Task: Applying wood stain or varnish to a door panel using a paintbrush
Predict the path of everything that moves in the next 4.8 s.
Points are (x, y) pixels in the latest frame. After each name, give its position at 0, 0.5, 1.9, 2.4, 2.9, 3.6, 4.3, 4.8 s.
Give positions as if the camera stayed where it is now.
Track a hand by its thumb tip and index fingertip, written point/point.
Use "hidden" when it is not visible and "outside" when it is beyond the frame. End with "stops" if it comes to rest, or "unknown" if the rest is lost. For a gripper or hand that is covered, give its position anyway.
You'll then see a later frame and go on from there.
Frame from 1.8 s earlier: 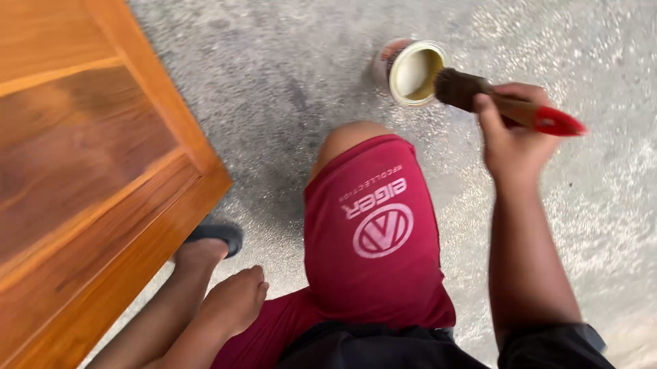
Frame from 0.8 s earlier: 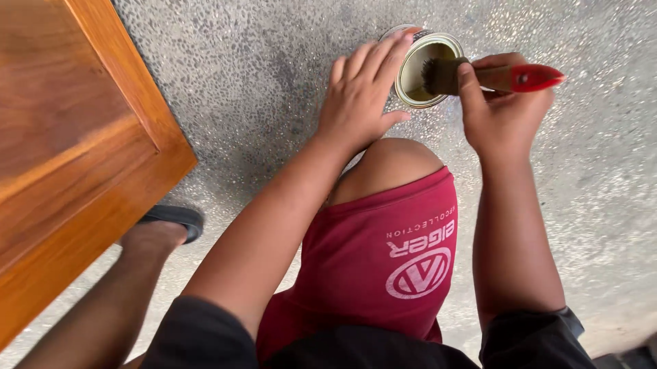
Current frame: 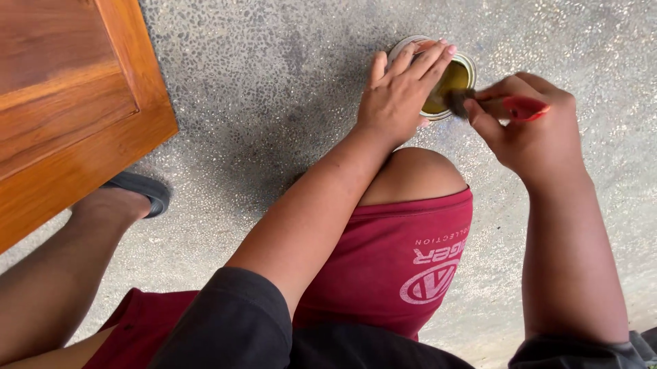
paintbrush with red-tipped wooden handle: (493, 106) (501, 117) (474, 92) (480, 100) (503, 111) (555, 106) (490, 104) (471, 110)
open tin can of wood stain: (433, 78) (431, 76) (432, 70) (434, 72) (448, 80) (448, 78) (450, 76) (426, 108)
left hand: (417, 114)/(447, 45) (416, 108)/(446, 41) (416, 100)/(448, 35) (419, 106)/(449, 38) (427, 118)/(462, 45) (425, 119)/(459, 41) (424, 117)/(458, 41) (391, 146)/(417, 67)
right hand: (469, 107)/(483, 101) (488, 120)/(494, 109) (457, 86)/(465, 95) (460, 92)/(473, 103) (495, 111)/(506, 109) (523, 116)/(547, 97) (474, 101)/(480, 100) (409, 137)/(477, 105)

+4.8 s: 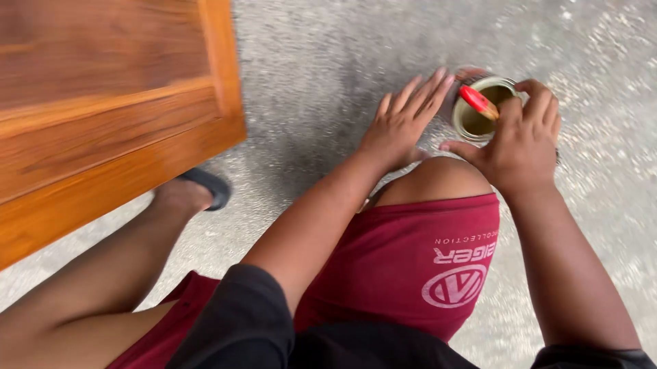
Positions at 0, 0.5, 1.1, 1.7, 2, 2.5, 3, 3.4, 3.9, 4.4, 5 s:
paintbrush with red-tipped wooden handle: (497, 115) (506, 76) hidden outside hidden outside outside outside outside outside outside
left hand: (424, 153)/(447, 81) (195, 324)/(183, 321) outside (21, 322)/outside (38, 309)/(22, 279) (1, 331)/outside (10, 335)/(29, 293) (65, 340)/(56, 299) (96, 351)/(79, 315) (66, 327)/(71, 323) (93, 355)/(79, 317)
right hand: (439, 140)/(502, 111) (493, 52)/(479, 61) unknown

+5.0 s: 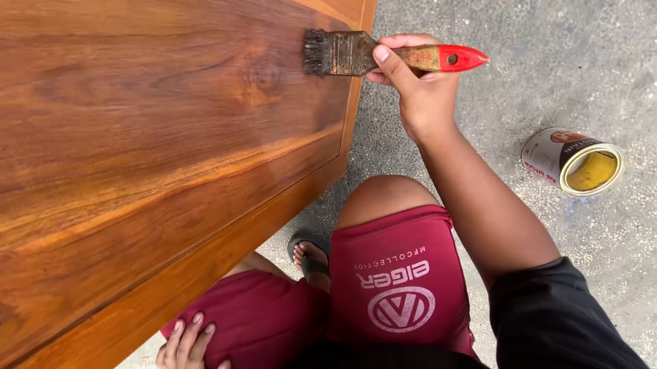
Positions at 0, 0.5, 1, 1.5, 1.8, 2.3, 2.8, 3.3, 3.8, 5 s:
paintbrush with red-tipped wooden handle: (392, 56) (420, 44) (415, 44) (407, 76) (412, 33) (415, 42) (396, 134) (408, 101) (390, 42) (400, 58)
left hand: (233, 361)/(212, 326) (209, 342)/(210, 345) (212, 337)/(213, 339) (214, 339)/(214, 341) (215, 349)/(217, 347) (212, 342)/(213, 343) (205, 344)/(197, 338) (201, 339)/(208, 339) (206, 343)/(209, 346) (198, 334)/(205, 327)
right hand: (383, 54)/(391, 43) (415, 41)/(421, 33) (410, 38)/(410, 35) (406, 32)/(409, 29) (403, 28)/(410, 24) (405, 49)/(414, 33) (387, 145)/(391, 133) (401, 96)/(406, 94) (381, 36)/(389, 31) (386, 52)/(396, 48)

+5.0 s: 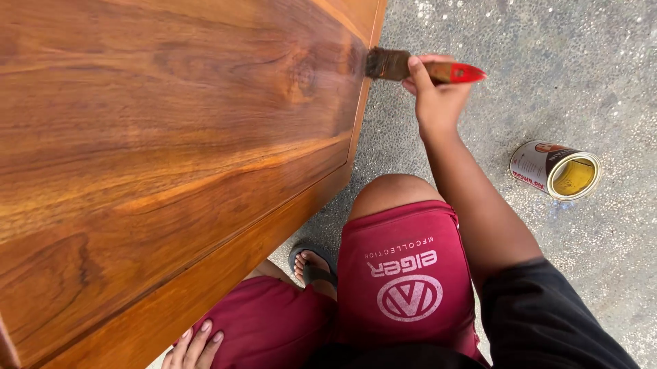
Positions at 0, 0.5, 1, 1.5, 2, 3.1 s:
paintbrush with red-tipped wooden handle: (423, 69) (384, 6) outside outside outside outside
left hand: (211, 339)/(220, 331) outside/(233, 328) (209, 341)/(210, 304) (206, 314)/(200, 281) (204, 314)/(202, 280) (198, 313)/(201, 280)

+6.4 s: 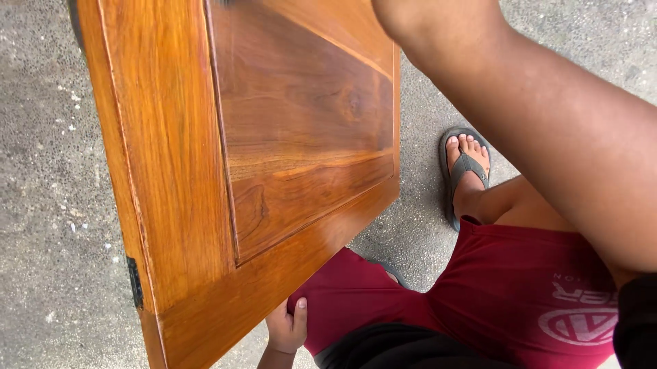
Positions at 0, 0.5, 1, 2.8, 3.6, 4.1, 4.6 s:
paintbrush with red-tipped wooden handle: hidden hidden (395, 12) hidden outside (428, 63) (378, 1)
left hand: (303, 300)/(299, 280) (300, 304)/(294, 284) (301, 303)/(294, 282) (318, 309)/(316, 288) (324, 310)/(323, 291) (320, 310)/(317, 292) (320, 304)/(319, 285)

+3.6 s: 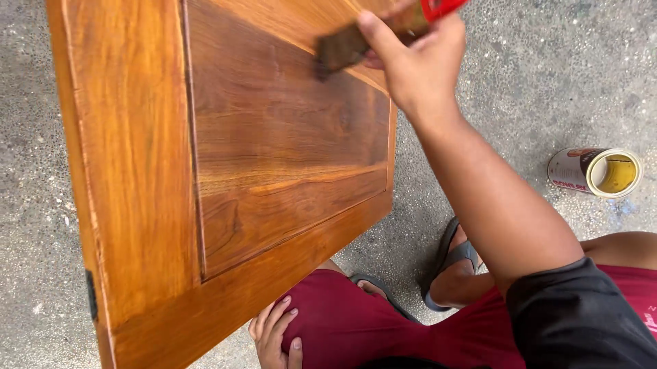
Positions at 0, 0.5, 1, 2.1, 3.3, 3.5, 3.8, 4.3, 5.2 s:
paintbrush with red-tipped wooden handle: (388, 31) (421, 84) (351, 35) (334, 63) (394, 92) (422, 121) (399, 117) outside outside
left hand: (299, 335)/(300, 313) (294, 336)/(294, 315) (295, 329)/(296, 307) (294, 330)/(295, 306) (291, 330)/(291, 306) (288, 330)/(289, 307) (288, 326)/(289, 301) (328, 315)/(318, 288) (481, 287)/(470, 265)
right hand: (372, 22)/(388, 20) (414, 76)/(419, 77) (355, 23)/(386, 16) (356, 48)/(361, 48) (388, 86)/(393, 79) (419, 114)/(423, 116) (390, 110)/(404, 112) outside outside

